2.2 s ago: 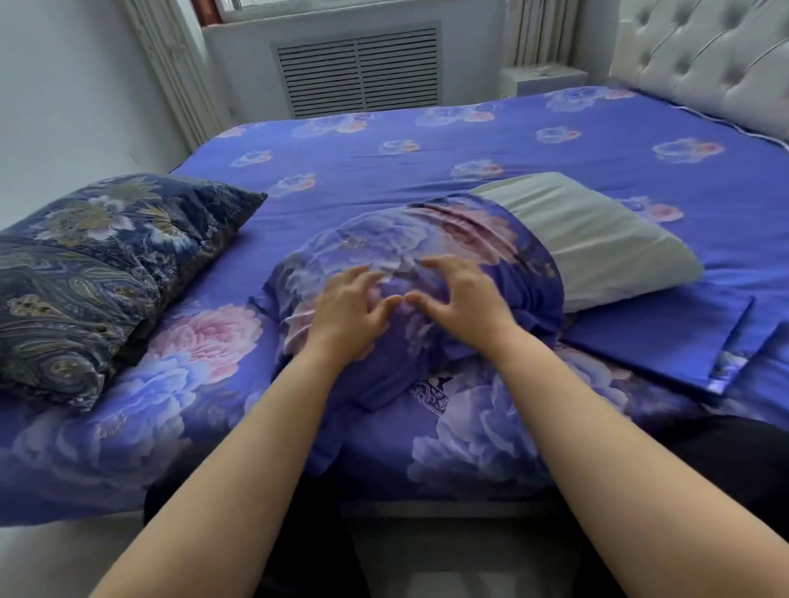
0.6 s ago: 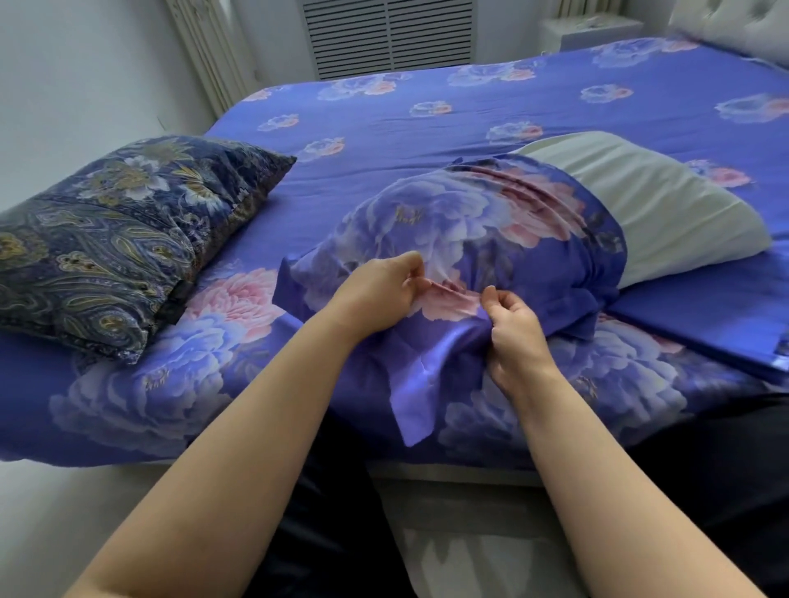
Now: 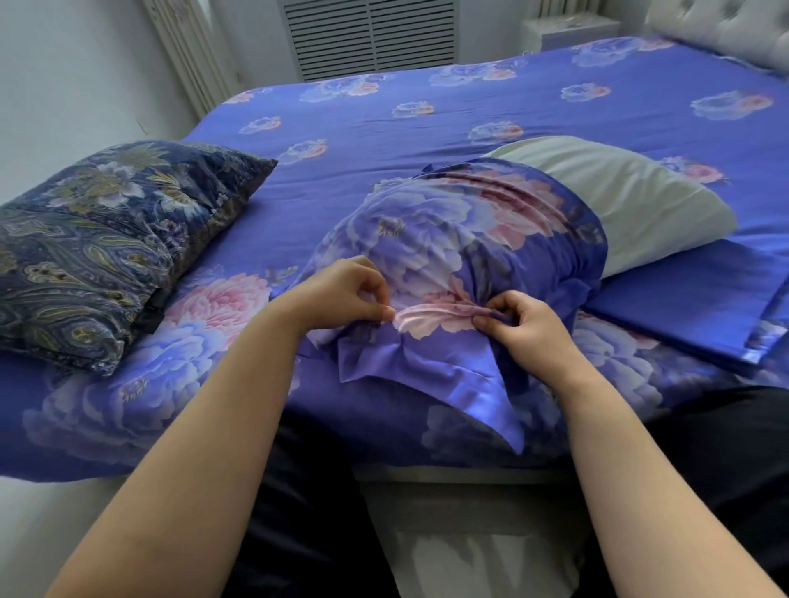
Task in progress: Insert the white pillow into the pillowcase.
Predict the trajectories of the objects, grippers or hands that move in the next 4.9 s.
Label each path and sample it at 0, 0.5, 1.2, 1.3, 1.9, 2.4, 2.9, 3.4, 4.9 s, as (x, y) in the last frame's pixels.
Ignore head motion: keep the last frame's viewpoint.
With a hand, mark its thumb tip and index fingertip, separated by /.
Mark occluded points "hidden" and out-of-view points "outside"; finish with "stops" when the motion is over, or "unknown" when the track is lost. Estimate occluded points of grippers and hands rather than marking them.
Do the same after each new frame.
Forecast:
white pillow: (639, 201) (633, 199) (594, 179) (584, 168) (583, 173) (583, 171) (577, 168) (574, 168) (571, 166)
purple floral pillowcase: (456, 259) (453, 256) (453, 262) (467, 264) (488, 283) (490, 273) (488, 273) (489, 274) (470, 296)
left hand: (396, 313)/(388, 307) (353, 274)/(351, 258) (343, 275)/(334, 296) (372, 291)/(361, 311) (353, 331)/(346, 330) (380, 264)/(374, 278) (374, 278)/(369, 294) (402, 308)/(385, 314) (354, 325)/(350, 336)
right hand: (471, 319)/(486, 319) (376, 323)/(429, 266) (475, 257)/(460, 227) (488, 240)/(468, 225) (385, 348)/(402, 313) (424, 283)/(436, 279) (398, 304)/(435, 304) (417, 284)/(442, 295) (397, 193)/(410, 191)

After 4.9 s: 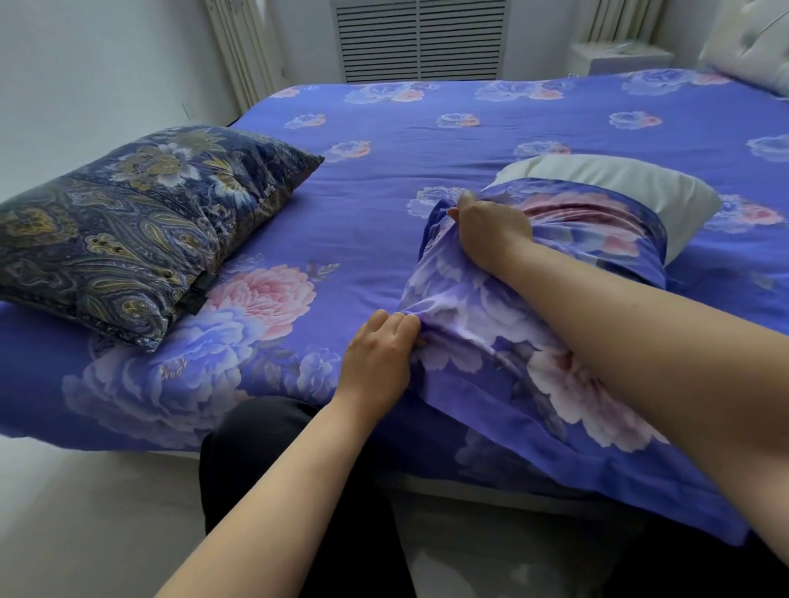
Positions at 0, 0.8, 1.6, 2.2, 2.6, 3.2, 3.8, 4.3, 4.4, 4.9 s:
white pillow: (660, 195) (664, 200) (685, 210) (693, 210) (690, 210) (676, 256) (671, 258) (679, 261) stops
purple floral pillowcase: (530, 314) (487, 298) (508, 283) (512, 290) (517, 283) (440, 266) (443, 278) (446, 277) (442, 273) (438, 286)
left hand: (409, 331)/(404, 342) (326, 275)/(324, 275) (475, 332)/(459, 295) (519, 375)/(502, 332) (569, 394)/(585, 356) (301, 286)/(298, 280) (384, 310)/(335, 309) (349, 307)/(348, 313) (325, 288)/(329, 293) (254, 299)/(258, 287)
right hand: (462, 202)/(473, 202) (462, 231)/(485, 214) (577, 237)/(591, 245) (587, 283)/(600, 301) (616, 260)/(612, 279) (442, 284)/(476, 304) (495, 304)/(510, 309) (599, 292)/(590, 305) (576, 293)/(559, 320) (633, 295)/(624, 318)

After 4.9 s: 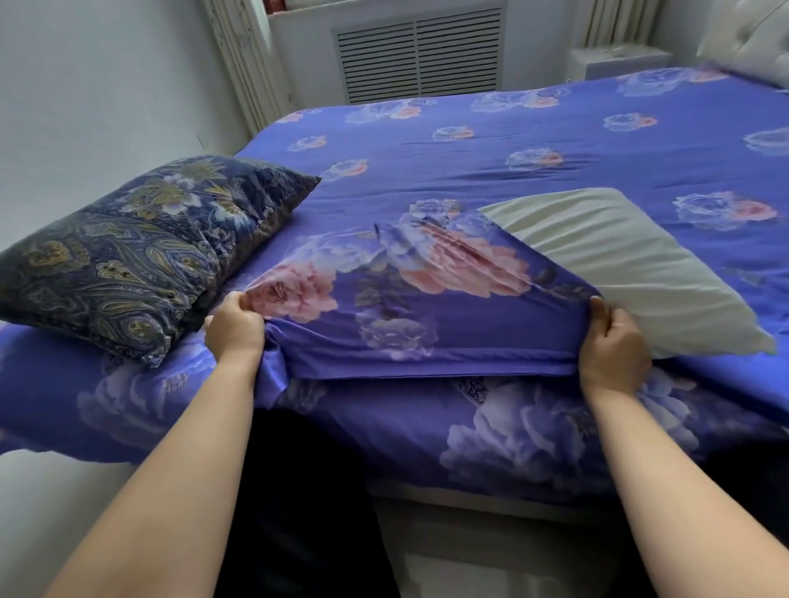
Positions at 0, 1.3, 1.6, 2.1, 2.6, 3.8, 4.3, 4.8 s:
white pillow: (635, 265) (654, 285) (651, 285) (616, 267) (631, 118) (608, 272) (608, 275) (614, 279)
purple floral pillowcase: (413, 296) (426, 295) (425, 294) (409, 306) (373, 171) (418, 287) (420, 288) (427, 287)
left hand: (242, 315)/(247, 304) (334, 272)/(310, 255) (341, 255)/(305, 252) (351, 272)/(308, 294) (267, 186)/(260, 192) (233, 357)/(259, 361) (343, 369)/(347, 373) (372, 384)/(374, 390)
right hand: (601, 297)/(598, 320) (551, 230)/(550, 227) (543, 247)/(545, 245) (469, 261)/(495, 266) (516, 157)/(522, 163) (344, 352)/(371, 330) (380, 335)/(384, 326) (383, 302)/(420, 292)

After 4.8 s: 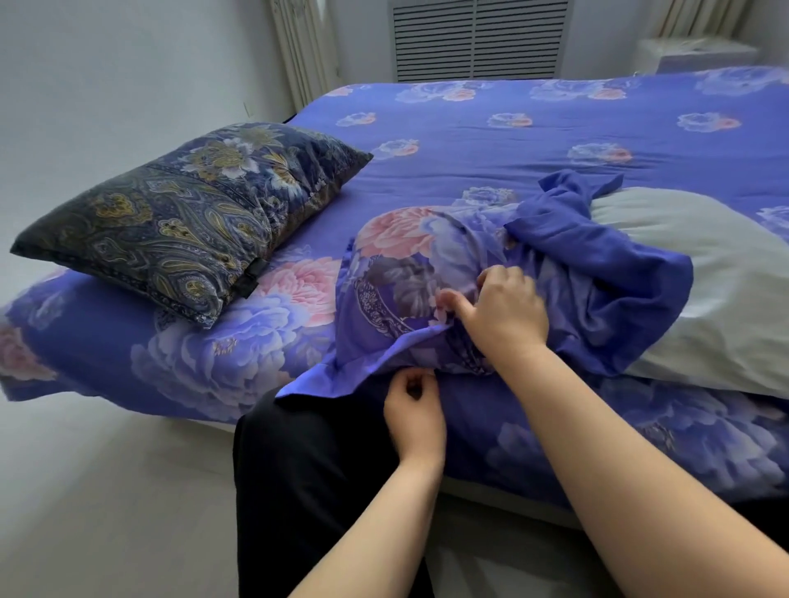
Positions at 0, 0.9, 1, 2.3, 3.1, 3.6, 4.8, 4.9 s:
white pillow: (727, 290) (730, 285) (732, 284) (730, 280) (731, 281) (732, 286) (750, 295) (747, 293)
purple floral pillowcase: (499, 277) (506, 274) (507, 276) (517, 280) (517, 279) (516, 282) (526, 291) (522, 288)
left hand: (429, 371)/(432, 378) (420, 293)/(392, 274) (411, 289)/(396, 283) (447, 308)/(423, 287) (433, 299)/(410, 287) (405, 296)/(400, 287) (418, 320)/(371, 344) (415, 298)/(385, 331)
right hand: (451, 289)/(489, 283) (478, 271)/(480, 288) (475, 271)/(479, 289) (461, 269)/(492, 296) (457, 271)/(478, 306) (459, 282)/(462, 312) (499, 307)/(520, 317) (505, 306)/(523, 304)

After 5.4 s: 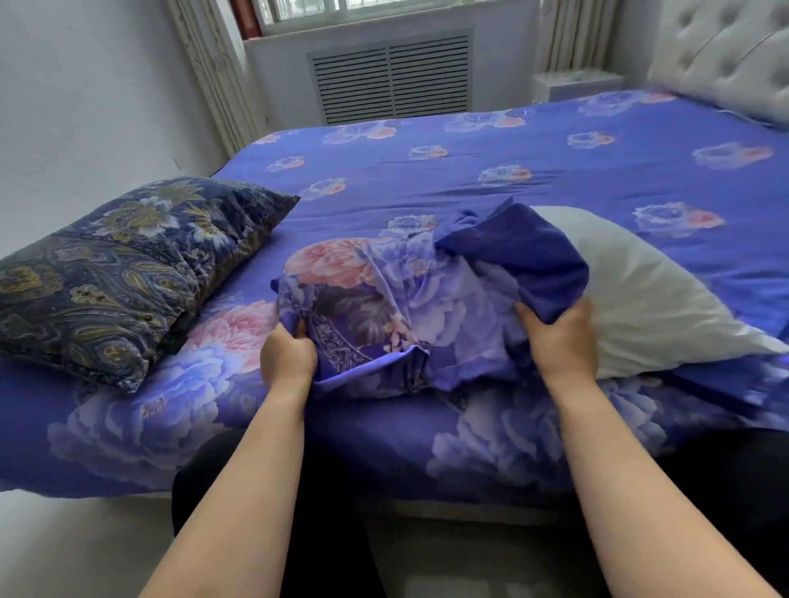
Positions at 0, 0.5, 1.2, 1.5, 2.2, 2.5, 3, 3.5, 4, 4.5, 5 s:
white pillow: (647, 296) (643, 289) (674, 302) (643, 290) (659, 283) (593, 234) (552, 229) (538, 227) (521, 226) stops
purple floral pillowcase: (432, 302) (436, 311) (446, 313) (435, 313) (453, 314) (456, 332) (454, 335) (446, 330) (433, 332) stops
left hand: (297, 327)/(293, 334) (274, 303)/(262, 315) (291, 340)/(273, 352) (288, 341)/(264, 341) (314, 286)/(304, 302) (337, 361)/(340, 367) (286, 302)/(276, 325) (273, 315)/(259, 330) (268, 319)/(272, 319) (277, 316)/(283, 328) (299, 317)/(288, 318)
right hand: (519, 303)/(565, 298) (552, 335)/(560, 353) (481, 266)/(521, 215) (459, 279)/(504, 277) (526, 261)/(540, 253) (367, 252)/(372, 221) (333, 337)/(317, 300) (297, 324)/(295, 306) (275, 326)/(284, 320) (299, 342)/(312, 338) (312, 320)/(312, 300)

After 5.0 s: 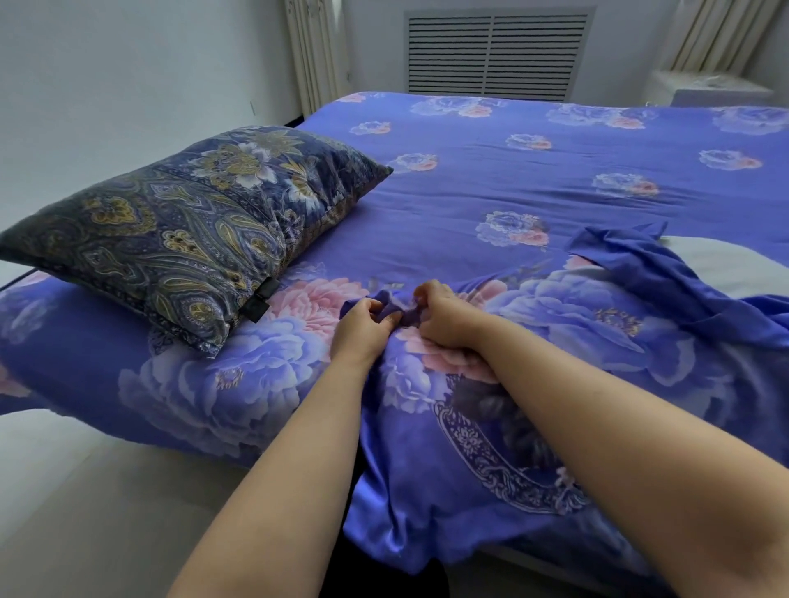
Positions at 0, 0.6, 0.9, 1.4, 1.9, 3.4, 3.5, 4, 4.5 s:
white pillow: (734, 268) (712, 259) (718, 259) (746, 270) (759, 275) (740, 270) stops
purple floral pillowcase: (561, 376) (569, 372) (572, 374) (580, 378) (578, 382) (573, 373) (574, 372) (576, 371) (581, 375)
left hand: (400, 314)/(384, 310) (395, 312)/(388, 320) (409, 304)/(379, 296) (380, 296)/(384, 290) (384, 308)/(386, 307) (396, 304)/(380, 304) (401, 309)/(386, 310) (407, 304)/(390, 305) (441, 314)/(437, 320)
right hand: (417, 321)/(416, 297) (413, 275)/(409, 276) (414, 263)/(403, 258) (413, 314)/(419, 306) (428, 339)/(437, 329) (401, 342)/(410, 296) (402, 343)/(409, 300) (411, 324)/(412, 306) (435, 298)/(446, 320)

